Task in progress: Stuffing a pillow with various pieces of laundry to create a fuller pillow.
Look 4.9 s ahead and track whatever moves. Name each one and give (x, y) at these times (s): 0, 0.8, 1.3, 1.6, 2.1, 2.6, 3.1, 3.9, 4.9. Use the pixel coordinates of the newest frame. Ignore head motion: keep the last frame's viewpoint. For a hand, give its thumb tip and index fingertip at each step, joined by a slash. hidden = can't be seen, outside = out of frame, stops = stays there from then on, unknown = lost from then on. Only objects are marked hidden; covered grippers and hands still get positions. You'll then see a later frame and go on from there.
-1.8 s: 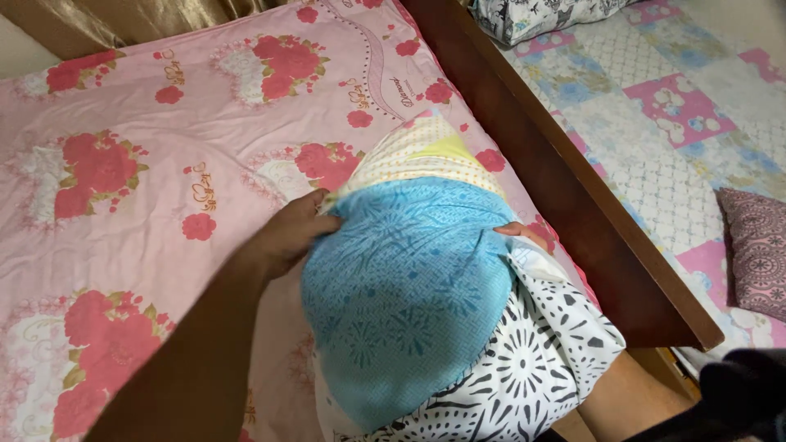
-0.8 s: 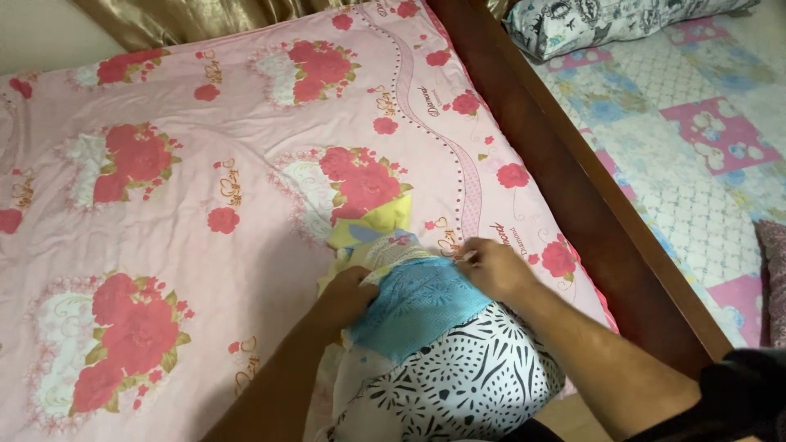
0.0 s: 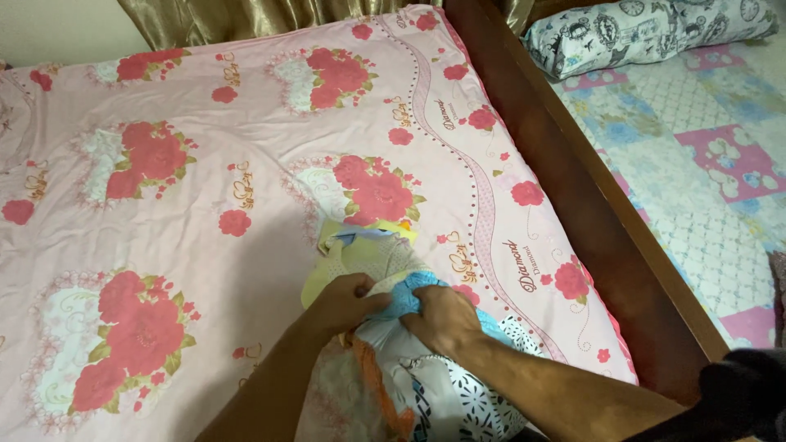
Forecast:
patchwork pillow (blue, black and white): (436, 368) (425, 366) (435, 373) (443, 370) (436, 373) (445, 372) (459, 367) (474, 359) (436, 346)
yellow cartoon-print pillowcase: (362, 255) (310, 260) (357, 230) (348, 258) (359, 249) (399, 254) (422, 255) (467, 232) (466, 242)
left hand: (389, 299)/(383, 295) (410, 251)/(408, 258) (453, 283)/(452, 286) (431, 291)/(432, 294) (425, 291)/(431, 293) (404, 302)/(406, 301) (380, 305)/(378, 308) (459, 283)/(450, 279) (415, 287)/(401, 262)
right hand: (405, 320)/(418, 294) (393, 304)/(399, 296) (424, 302)/(428, 294) (438, 321)/(431, 314) (454, 285)/(446, 257) (483, 300)/(474, 292) (496, 288)/(479, 293) (497, 252)/(475, 261) (492, 304)/(497, 296)

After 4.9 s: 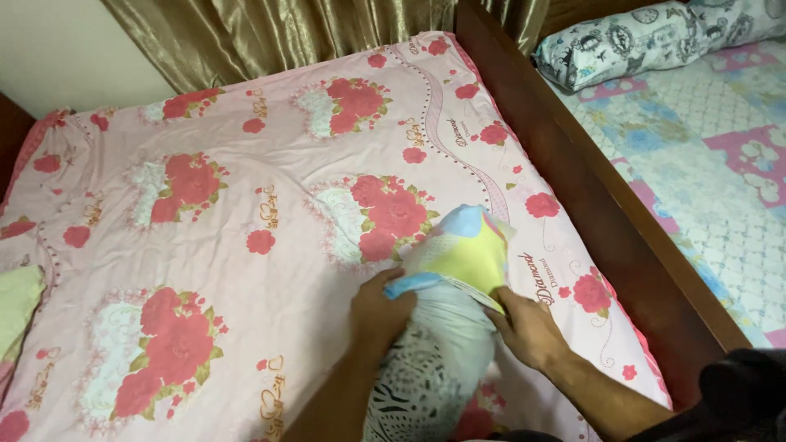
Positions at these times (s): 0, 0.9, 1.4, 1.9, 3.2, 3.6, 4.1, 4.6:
patchwork pillow (blue, black and white): (432, 354) (422, 344) (419, 349) (410, 326) (432, 358) (432, 368) (441, 343) (410, 323)
yellow cartoon-print pillowcase: (461, 252) (440, 220) (441, 218) (435, 202) (411, 249) (408, 272) (354, 265) (279, 236)
left hand: (410, 295)/(398, 272) (414, 271)/(404, 250) (409, 251)/(403, 240) (406, 220)/(396, 216) (356, 309)/(372, 317) (357, 342)/(361, 338) (379, 262)/(379, 264) (404, 239)/(398, 232)
right hand: (489, 312)/(494, 305) (434, 253)/(432, 267) (425, 295)/(418, 289) (421, 274)/(417, 257) (499, 309)/(481, 313) (510, 340)/(498, 349) (417, 286)/(414, 268) (412, 319)/(422, 275)

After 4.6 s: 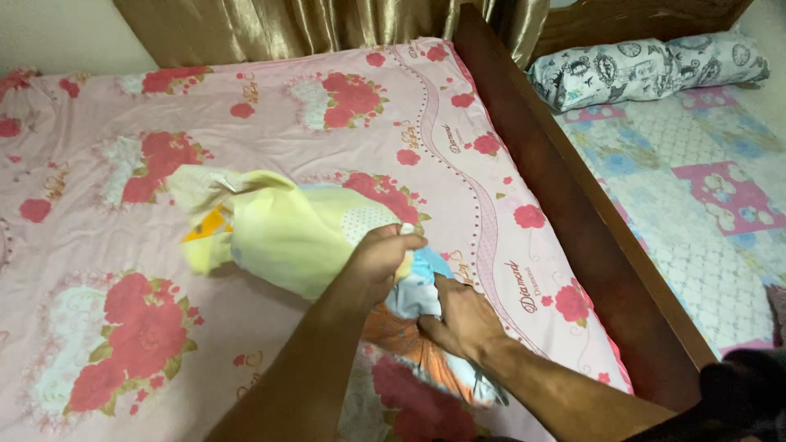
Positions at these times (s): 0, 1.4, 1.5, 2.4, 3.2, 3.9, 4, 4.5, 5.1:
patchwork pillow (blue, black and white): (424, 329) (419, 368) (420, 373) (450, 349) (427, 373) (414, 384) (407, 385) (389, 365) (404, 370)
yellow cartoon-print pillowcase: (295, 233) (379, 240) (369, 244) (410, 233) (380, 235) (374, 269) (373, 269) (375, 255) (371, 269)
left hand: (421, 245)/(413, 237) (424, 300)/(428, 288) (422, 307)/(429, 289) (391, 263)/(392, 275) (430, 290)/(434, 279) (394, 330)/(400, 307) (375, 326)/(374, 306) (316, 300)/(301, 305) (327, 289)/(340, 282)
right hand: (426, 325)/(436, 282) (435, 279)/(448, 262) (431, 284)/(426, 270) (491, 271)/(479, 260) (476, 298)/(479, 301) (434, 333)/(434, 323) (431, 329)/(430, 319) (439, 300)/(434, 287) (483, 340)/(476, 343)

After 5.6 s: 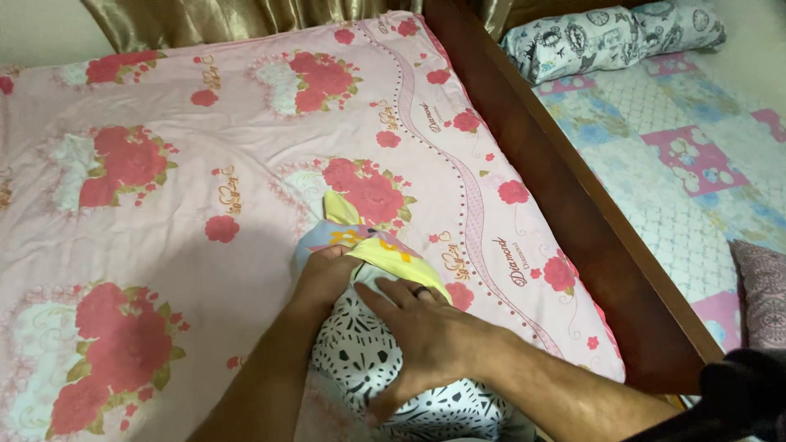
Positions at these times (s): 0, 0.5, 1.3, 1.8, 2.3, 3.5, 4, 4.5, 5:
patchwork pillow (blue, black and white): (387, 356) (403, 351) (419, 343) (433, 343) (422, 343) (406, 298) (416, 267) (436, 332) (410, 301)
yellow cartoon-print pillowcase: (366, 248) (367, 244) (381, 228) (385, 241) (387, 233) (385, 214) (375, 204) (376, 248) (389, 213)
left hand: (366, 252)/(372, 253) (385, 277)/(385, 289) (370, 281)/(365, 274) (400, 276)/(389, 283) (350, 270)/(352, 268) (348, 235)/(346, 232) (346, 219)/(346, 216) (451, 273)/(445, 254) (390, 219)/(384, 218)
right hand: (374, 357)/(367, 276) (404, 322)/(405, 267) (429, 279)/(433, 271) (459, 285)/(467, 285) (447, 273)/(450, 259) (480, 249)/(456, 264) (386, 364)/(367, 242) (403, 291)/(415, 277) (400, 273)/(401, 242)

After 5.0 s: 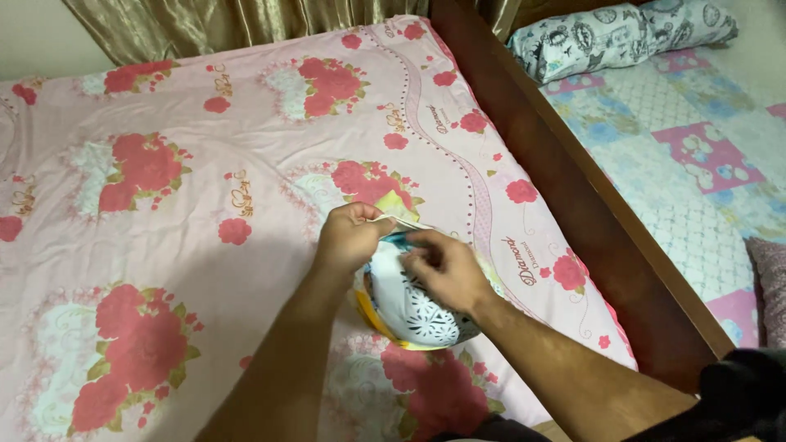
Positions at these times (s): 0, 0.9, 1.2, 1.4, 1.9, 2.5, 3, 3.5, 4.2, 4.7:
patchwork pillow (blue, black and white): (415, 301) (397, 300) (391, 300) (402, 290) (406, 279) (391, 233) (426, 190) (405, 167) (397, 155) (395, 147)
yellow cartoon-print pillowcase: (393, 215) (397, 223) (377, 234) (381, 233) (370, 220) (445, 277) (428, 271) (407, 261) (408, 247) (404, 241)
left hand: (394, 221)/(388, 220) (361, 253)/(347, 246) (313, 280)/(302, 274) (308, 253)/(311, 253) (322, 211)/(329, 204) (297, 250)/(262, 241) (322, 220)/(329, 237) (288, 171)/(303, 194) (283, 171)/(300, 185) (281, 157)/(299, 166)
right hand: (404, 273)/(405, 243) (436, 211)/(428, 220) (420, 212)/(414, 223) (425, 229)/(441, 224) (480, 295)/(480, 303) (484, 175)/(470, 163) (513, 178)/(501, 181) (509, 159)/(496, 154) (515, 120)/(500, 134) (517, 122)/(502, 134)

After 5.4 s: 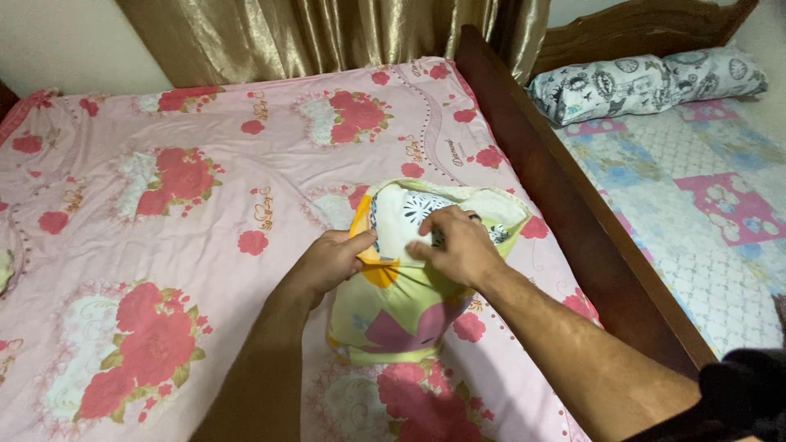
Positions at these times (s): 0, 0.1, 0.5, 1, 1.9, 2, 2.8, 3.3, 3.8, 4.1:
patchwork pillow (blue, black and white): (415, 221) (412, 228) (413, 274) (448, 365) (500, 294) (486, 291) (382, 269) (284, 270) (291, 324) (285, 367)
yellow cartoon-print pillowcase: (405, 295) (403, 296) (403, 318) (406, 321) (409, 289) (408, 290) (349, 282) (300, 290) (316, 322) (327, 333)
left hand: (375, 235)/(374, 259) (377, 242)/(374, 267) (379, 249)/(358, 234) (435, 229)/(443, 234) (367, 183)/(385, 186) (344, 193)/(362, 193) (258, 181)/(279, 181) (375, 275)/(377, 278) (363, 347)/(378, 284) (372, 375)/(382, 318)
right hand: (410, 252)/(426, 233) (408, 263)/(434, 211) (417, 307)/(423, 275) (424, 317)/(428, 306) (421, 289)/(415, 280) (415, 298)/(400, 288) (452, 262)/(448, 279) (413, 244)/(405, 264) (376, 259)/(359, 269) (326, 331)/(333, 357)

